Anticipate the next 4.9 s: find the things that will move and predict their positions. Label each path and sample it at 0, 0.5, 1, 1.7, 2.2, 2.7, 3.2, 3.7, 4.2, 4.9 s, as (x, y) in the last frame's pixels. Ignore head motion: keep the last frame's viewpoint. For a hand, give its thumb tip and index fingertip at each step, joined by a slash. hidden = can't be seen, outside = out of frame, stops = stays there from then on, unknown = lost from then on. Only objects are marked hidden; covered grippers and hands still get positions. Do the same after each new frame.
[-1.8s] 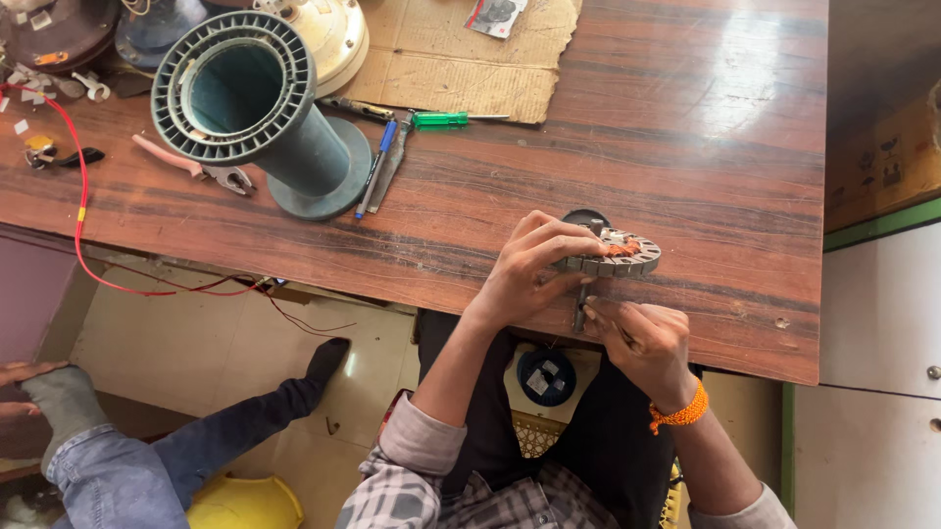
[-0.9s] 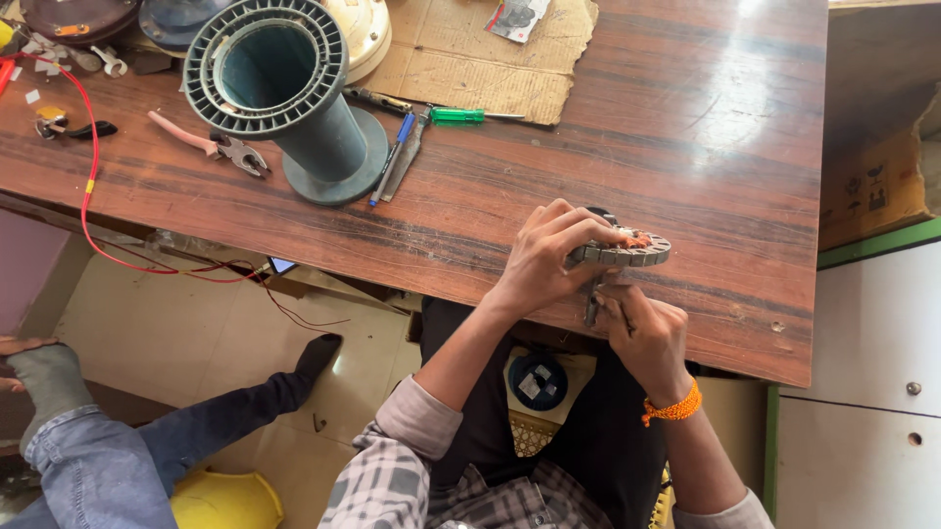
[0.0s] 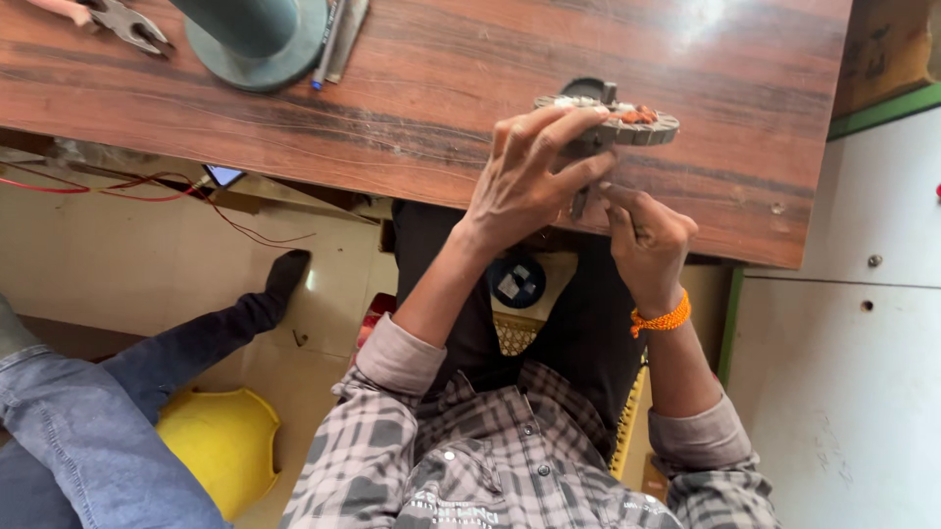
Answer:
left hand: (592, 175)/(613, 160) (603, 175)/(593, 166) (598, 154)/(590, 153) (611, 142)/(601, 134) (609, 150)/(619, 111) (606, 144)/(619, 105) (593, 176)/(595, 165) (586, 148)/(571, 155) (599, 158)/(582, 168) (621, 149)/(629, 103)
right hand: (617, 202)/(609, 190) (659, 201)/(667, 196) (635, 74)/(632, 74) (670, 51)/(677, 47) (665, 142)/(670, 131) (603, 184)/(601, 175) (614, 221)/(613, 212) (613, 99)/(623, 102) (625, 83)/(626, 71) (666, 48)/(673, 39)

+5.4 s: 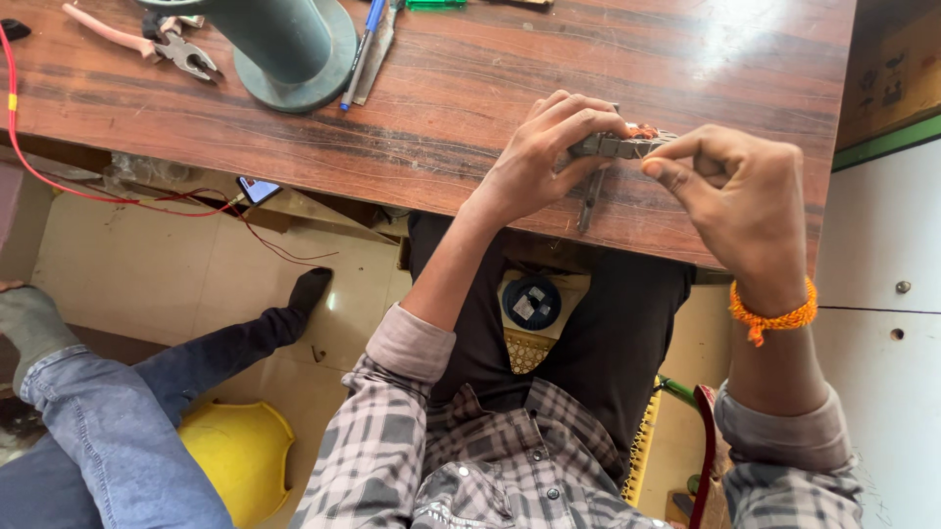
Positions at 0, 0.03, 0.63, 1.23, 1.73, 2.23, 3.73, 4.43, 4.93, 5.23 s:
left hand: (611, 165)/(624, 126) (611, 164)/(623, 125) (611, 161)/(624, 124) (418, 98)/(376, 44) (508, 174)/(525, 155) (587, 201)/(624, 161) (611, 167)/(612, 162) (630, 171)/(626, 110) (625, 165)/(641, 119) (618, 162)/(641, 121)
right hand: (653, 160)/(658, 151) (649, 165)/(654, 155) (619, 188)/(616, 180) (637, 171)/(633, 175) (630, 179)/(624, 180) (621, 203)/(616, 204) (635, 101)/(634, 96) (697, 85)/(710, 88) (661, 172)/(665, 164) (634, 197)/(634, 194)

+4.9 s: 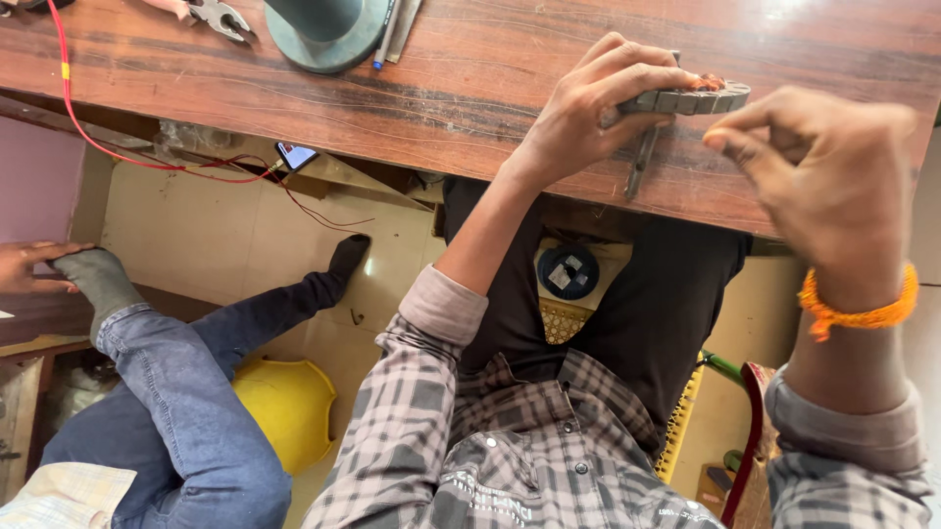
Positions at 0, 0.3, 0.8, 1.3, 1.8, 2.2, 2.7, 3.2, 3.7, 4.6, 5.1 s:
grey fan motor stator with copper coils and shaft: (673, 96) (674, 94) (677, 87) (676, 86) (671, 89) (663, 90) (684, 88) (695, 81) (680, 93) (667, 91) (666, 98)
left hand: (679, 123)/(701, 69) (670, 120)/(700, 72) (657, 135)/(708, 105) (667, 152)/(647, 130) (658, 135)/(644, 136) (652, 132)/(638, 136) (701, 115)/(695, 82) (728, 96)/(739, 32) (682, 121)/(691, 70) (633, 139)/(676, 120) (629, 137)/(668, 127)
right hand: (721, 130)/(725, 121) (686, 158)/(687, 155) (674, 158)/(669, 150) (680, 187)/(677, 167) (715, 143)/(726, 143) (692, 51)/(699, 50) (740, 24)/(753, 20) (771, 43)/(777, 40) (721, 124)/(726, 111) (659, 163)/(657, 160) (651, 171)/(652, 174)

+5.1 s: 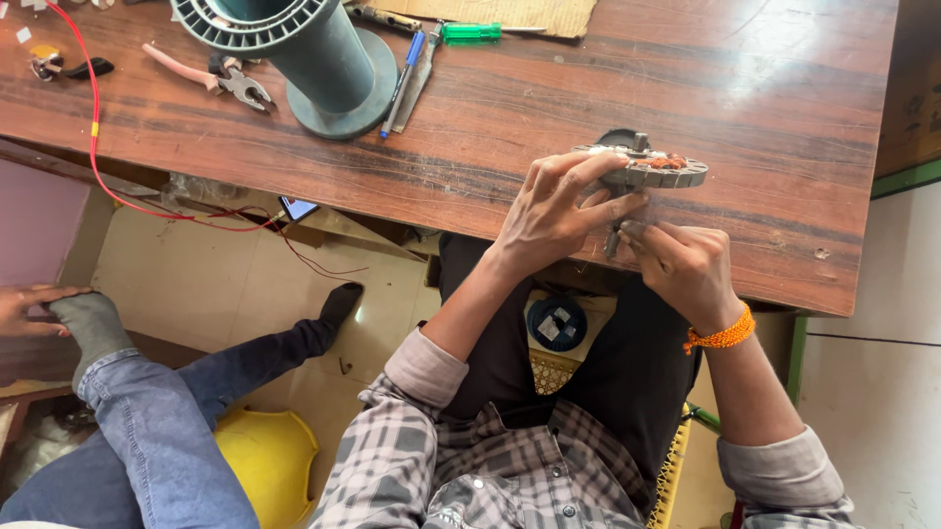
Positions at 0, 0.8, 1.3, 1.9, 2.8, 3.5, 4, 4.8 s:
left hand: (610, 202)/(644, 194) (630, 207)/(630, 187) (637, 188)/(622, 194) (668, 193)/(662, 166) (643, 192)/(664, 149) (623, 184)/(647, 152) (619, 189)/(639, 144) (593, 196)/(633, 192)
right hand: (630, 233)/(632, 235) (678, 240)/(681, 230) (662, 141)/(665, 133) (706, 113)/(710, 106) (643, 214)/(638, 204) (626, 220)/(616, 209) (622, 229)/(614, 216) (610, 237)/(603, 226)

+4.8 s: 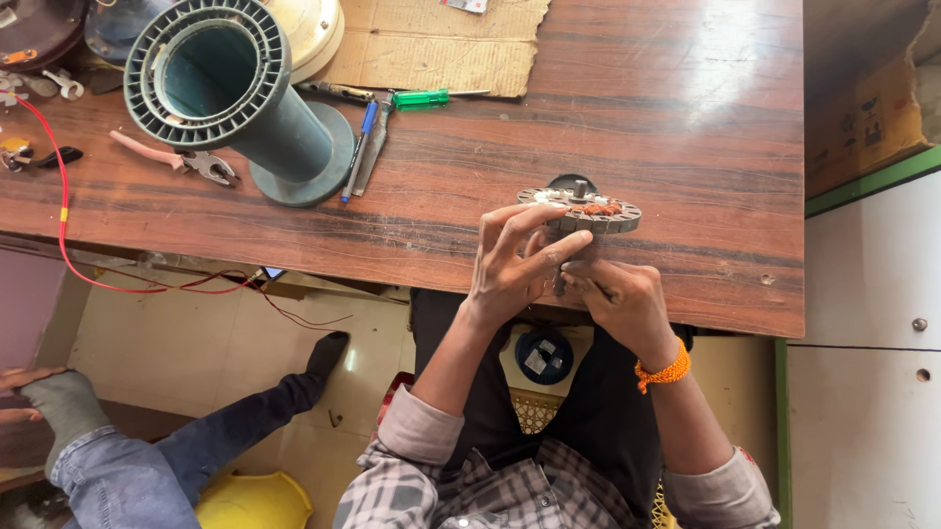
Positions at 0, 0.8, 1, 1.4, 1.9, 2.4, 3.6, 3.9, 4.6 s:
grey fan motor stator with copper coils and shaft: (579, 210) (583, 208) (591, 207) (590, 206) (595, 202) (598, 200) (600, 204) (605, 202) (596, 200)
left hand: (554, 239)/(588, 234) (580, 240)/(575, 236) (580, 245)/(574, 242) (588, 236)/(578, 235) (597, 229)/(588, 228) (597, 218)/(571, 221) (592, 222)/(604, 188) (579, 248)/(607, 233) (583, 232)/(565, 229)
right hand: (576, 276)/(568, 266) (583, 270)/(581, 264) (623, 270)/(615, 262) (611, 209)/(620, 205) (610, 173)/(607, 170) (622, 166)/(619, 160) (600, 248)/(602, 242) (609, 265)/(604, 262) (615, 235)/(629, 239)

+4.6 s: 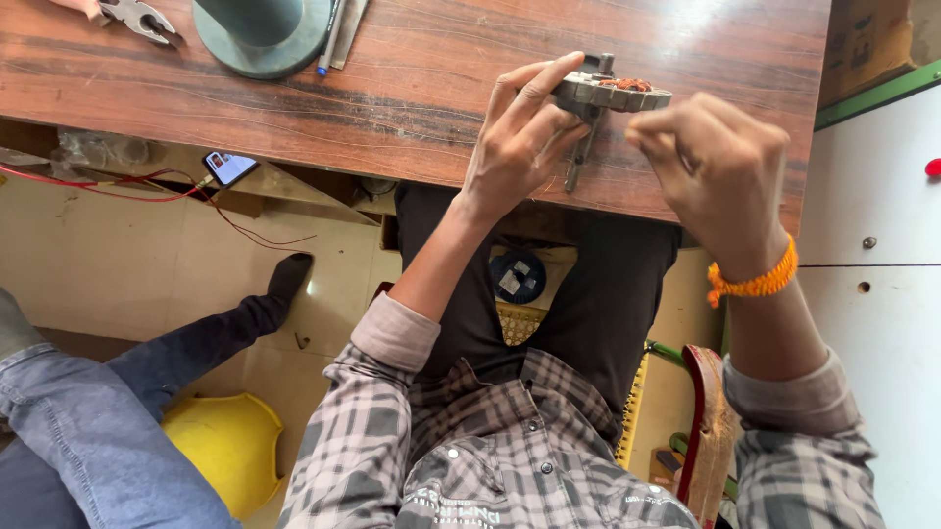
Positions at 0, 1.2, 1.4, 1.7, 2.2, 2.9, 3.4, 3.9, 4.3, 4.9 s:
left hand: (586, 130)/(568, 125) (602, 120)/(615, 53) (603, 121)/(616, 51) (606, 119)/(616, 76) (584, 144)/(611, 110) (586, 150)/(587, 130) (586, 133)/(575, 133) (589, 118)/(574, 122) (593, 120)/(581, 127) (600, 116)/(590, 118)
right hand: (630, 126)/(645, 129) (702, 59)/(709, 55) (675, 104)/(679, 95) (613, 157)/(615, 148) (598, 168)/(595, 160) (607, 190)/(601, 183) (643, 185)/(639, 170) (628, 69)/(634, 65) (618, 53)/(620, 51) (640, 37)/(641, 37)

